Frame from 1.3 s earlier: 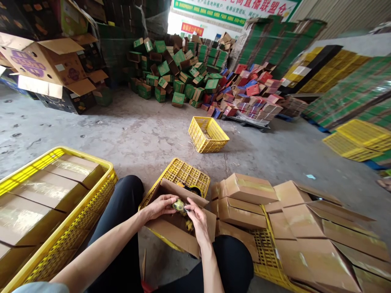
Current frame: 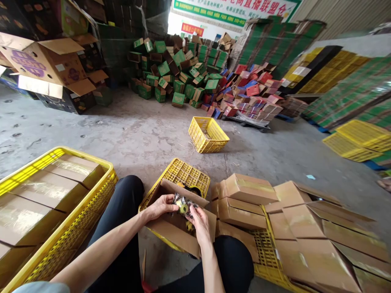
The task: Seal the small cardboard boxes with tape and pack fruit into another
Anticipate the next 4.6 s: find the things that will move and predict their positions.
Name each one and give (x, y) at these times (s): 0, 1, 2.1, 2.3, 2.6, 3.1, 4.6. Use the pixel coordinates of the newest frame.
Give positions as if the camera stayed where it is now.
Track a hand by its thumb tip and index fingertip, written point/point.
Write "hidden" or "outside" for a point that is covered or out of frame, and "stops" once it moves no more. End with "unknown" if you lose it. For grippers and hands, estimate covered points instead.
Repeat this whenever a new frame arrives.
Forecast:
plastic-wrapped yellow-green fruit: (182, 206) (189, 210) hidden hidden hidden hidden hidden
left hand: (179, 209)/(182, 203) (176, 201)/(177, 195) (173, 196)/(172, 193) (173, 195)/(173, 193) (176, 196)/(177, 194) (179, 208)/(183, 203) (176, 199)/(180, 190)
right hand: (191, 206)/(188, 204) (198, 208)/(195, 207) (180, 211)/(179, 203) (183, 213)/(180, 205) (184, 209)/(186, 201) (187, 209)/(194, 196) (190, 208)/(190, 208)

